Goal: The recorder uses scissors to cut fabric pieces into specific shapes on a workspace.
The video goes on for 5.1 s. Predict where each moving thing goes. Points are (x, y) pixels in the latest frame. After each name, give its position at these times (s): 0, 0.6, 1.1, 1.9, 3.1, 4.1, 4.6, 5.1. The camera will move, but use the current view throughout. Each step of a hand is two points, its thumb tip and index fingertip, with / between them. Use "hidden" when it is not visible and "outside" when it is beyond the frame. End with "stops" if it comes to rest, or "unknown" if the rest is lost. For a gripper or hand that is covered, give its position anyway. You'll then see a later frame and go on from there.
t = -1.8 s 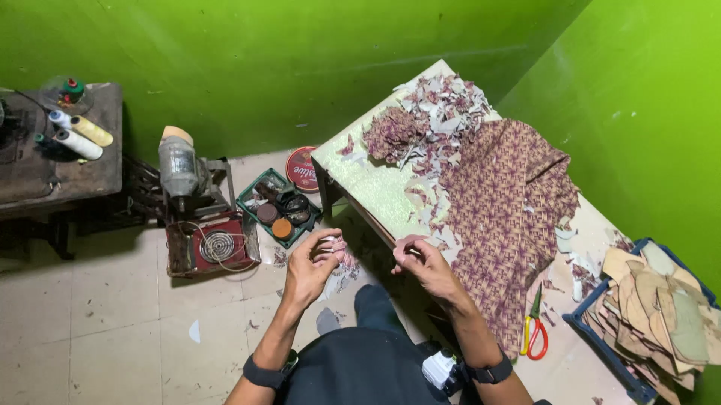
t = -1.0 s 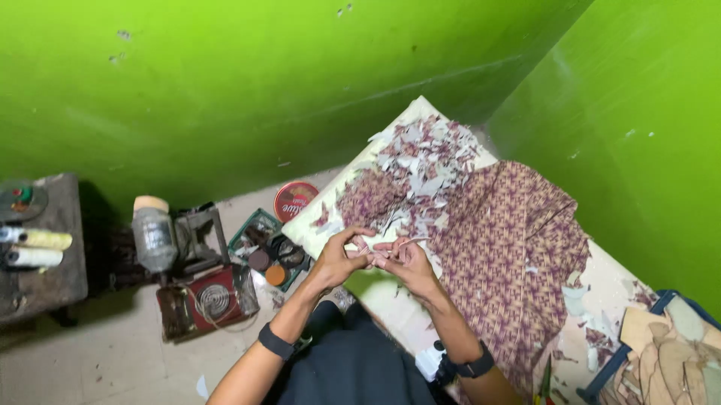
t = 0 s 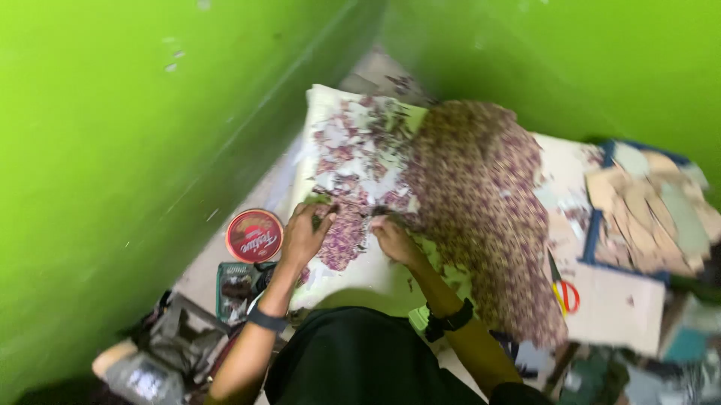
scissors with red and yellow handles: (559, 283) (559, 283) (559, 283) (557, 292) (636, 312) (597, 309) (581, 265) (590, 273)
small pink paper template: (377, 222) (442, 319) (513, 391) (541, 334) (608, 336) (587, 348) (560, 309) (568, 315)
large purple and beige patterned fabric sheet: (482, 205) (482, 205) (482, 205) (482, 205) (482, 205) (457, 208) (534, 225) (518, 212)
left hand: (333, 215)/(323, 205) (440, 312)/(444, 305) (506, 382)/(508, 380) (532, 328)/(529, 323) (589, 334)/(577, 329) (471, 288)/(457, 289) (576, 285)/(584, 275) (561, 279)/(568, 269)
right hand: (375, 224)/(379, 226) (441, 328)/(440, 341) outside/(509, 401) (565, 320)/(565, 312) (623, 351)/(627, 328) (590, 338)/(590, 322) (563, 307)/(573, 275) (570, 299)/(591, 286)

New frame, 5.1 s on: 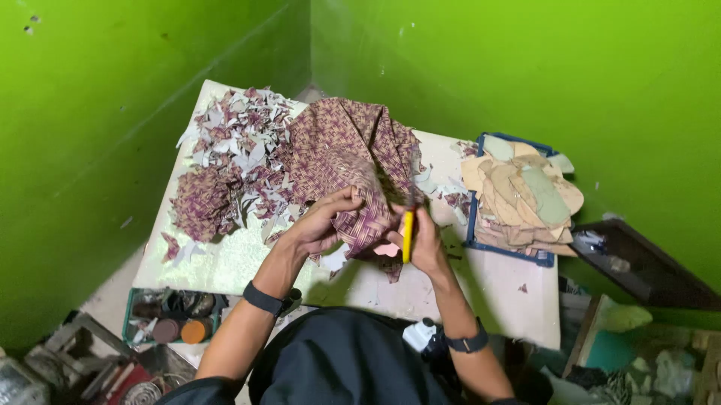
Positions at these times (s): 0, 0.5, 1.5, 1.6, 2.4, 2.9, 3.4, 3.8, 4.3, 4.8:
scissors with red and yellow handles: (410, 211) (449, 164) (406, 222) (398, 220) (405, 232) (410, 240) (396, 216) (388, 218) (385, 213) (424, 203)
small pink paper template: (386, 250) (411, 209) (381, 257) (372, 247) (371, 254) (387, 275) (364, 225) (363, 225) (357, 211) (369, 211)
left hand: (356, 199)/(366, 193) (345, 240)/(351, 227) (336, 179)/(352, 179) (336, 181)/(354, 181) (339, 183)/(362, 189) (339, 215)/(347, 218) (359, 237)/(371, 221) (347, 205)/(372, 212) (361, 214)/(372, 210) (356, 204)/(363, 201)
right hand: (388, 233)/(404, 219) (416, 193)/(430, 186) (379, 251)/(401, 208) (374, 247)/(396, 207) (384, 238)/(398, 227) (397, 257)/(403, 244) (379, 235)/(389, 224) (377, 235)/(386, 225) (386, 236)/(388, 220) (388, 217)/(401, 209)

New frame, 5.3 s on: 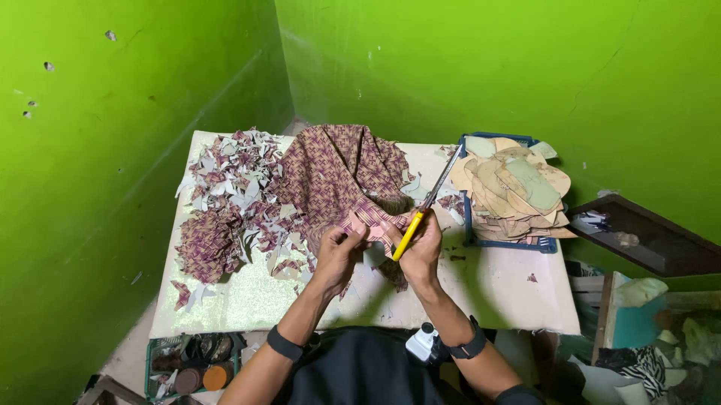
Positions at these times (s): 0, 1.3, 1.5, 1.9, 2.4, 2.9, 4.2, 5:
scissors with red and yellow handles: (422, 209) (433, 219) (437, 236) (396, 268) (376, 263) (377, 255) (378, 252) (384, 253)
small pink paper template: (365, 230) (382, 225) (384, 195) (384, 193) (364, 191) (371, 202) (373, 203) (378, 206)
large purple and beige patterned fabric sheet: (341, 186) (340, 186) (342, 183) (358, 191) stops
left hand: (361, 227)/(367, 232) (382, 229)/(382, 232) (372, 202)/(368, 219) (376, 199)/(375, 213) (357, 199)/(357, 204) (363, 210)/(365, 222) (365, 211)/(366, 228) (369, 213)/(369, 230)
right hand: (384, 226)/(406, 218) (410, 226)/(417, 222) (425, 242)/(429, 239) (392, 275)/(382, 283) (372, 270)/(367, 289) (375, 260)/(368, 278) (375, 256)/(365, 270) (384, 257)/(373, 273)

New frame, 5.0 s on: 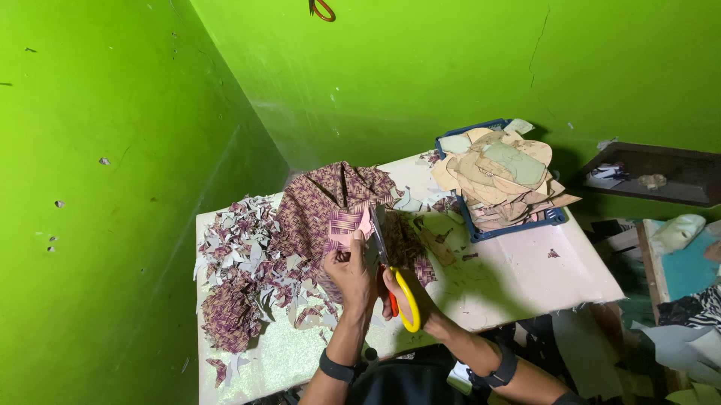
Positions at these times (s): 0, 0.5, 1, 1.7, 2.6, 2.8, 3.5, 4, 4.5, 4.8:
scissors with red and yellow handles: (388, 267) (388, 267) (394, 268) (400, 271) (433, 279) (434, 271) (439, 246) (447, 244) (473, 246) (482, 248)
small pink paper template: (363, 225) (361, 227) (366, 232) (365, 235) (369, 240) (377, 236) (392, 227) (397, 225) (401, 227) (413, 234)
large purple and beige patterned fabric sheet: (341, 217) (343, 218) (344, 215) (339, 213) (330, 215) (333, 211) (349, 200) (356, 200) stops
left hand: (356, 234)/(361, 249) (353, 235)/(356, 250) (358, 240)/(360, 254) (356, 242)/(356, 246) (365, 244)/(366, 246) (369, 239)/(368, 244) (396, 232)/(392, 252) (400, 228)/(402, 244) (407, 228)/(401, 240) (415, 238)/(403, 239)
right hand: (387, 271)/(384, 288) (390, 274)/(390, 296) (401, 274)/(389, 297) (410, 275)/(402, 303) (452, 282)/(438, 308) (455, 276)/(435, 301) (461, 248)/(433, 275) (474, 246)/(455, 275) (499, 251)/(485, 272) (519, 250)/(494, 269)

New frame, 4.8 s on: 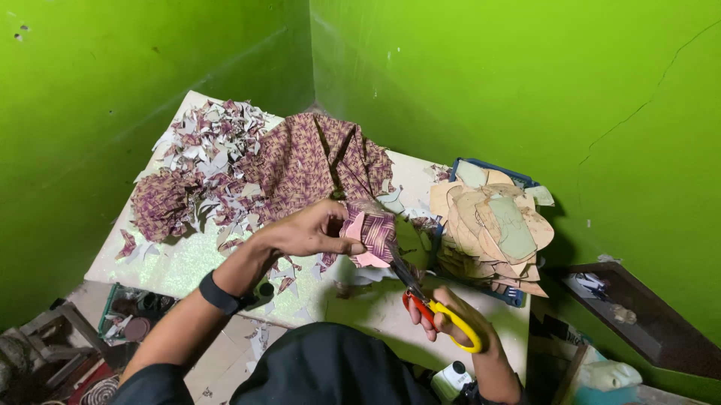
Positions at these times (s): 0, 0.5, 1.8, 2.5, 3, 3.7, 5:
scissors with red and yellow handles: (419, 295) (418, 292) (418, 251) (414, 251) (408, 247) (402, 250) (381, 266)
small pink paper template: (358, 245) (362, 240) (363, 244) (362, 238) (359, 236) (354, 231) (336, 211)
left hand: (357, 250)/(347, 243) (363, 245)/(346, 245) (359, 258)/(358, 248) (355, 259)/(352, 248) (365, 253)/(367, 241) (359, 240)/(360, 225) (347, 215)/(336, 215)
right hand: (449, 320)/(421, 320) (432, 320)/(419, 318) (389, 252)/(400, 257) (385, 252)/(399, 252) (382, 249)/(396, 252) (366, 266)/(397, 242) (387, 274)/(368, 293)

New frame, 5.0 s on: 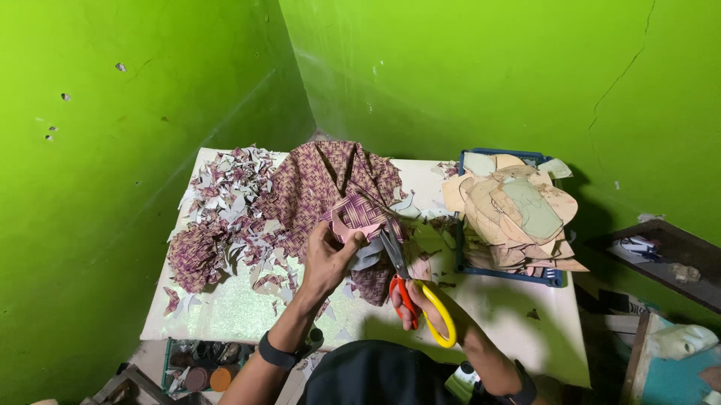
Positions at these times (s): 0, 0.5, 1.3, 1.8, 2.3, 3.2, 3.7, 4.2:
scissors with red and yellow handles: (404, 276) (408, 276) (429, 297) (433, 307) (433, 310) (403, 290) (400, 277) (390, 282)
small pink paper template: (349, 232) (354, 238) (352, 256) (362, 270) (359, 278) (367, 270) (374, 254) (361, 253)
large purple and beige patterned fabric sheet: (336, 201) (337, 204) (327, 207) (331, 212) (333, 209) (338, 198) (329, 188) (310, 185)
left hand: (360, 233)/(350, 235) (366, 241)/(355, 243) (362, 268)/(363, 254) (372, 289)/(366, 278) (368, 295)/(365, 281) (377, 276)/(373, 269) (383, 261)/(378, 251) (365, 260)/(363, 251)
right hand: (411, 283)/(398, 304) (419, 282)/(404, 305) (445, 314)/(434, 319) (444, 330)/(440, 328) (444, 332)/(445, 327) (414, 307)/(417, 314) (419, 294)/(407, 305) (394, 300)/(396, 311)

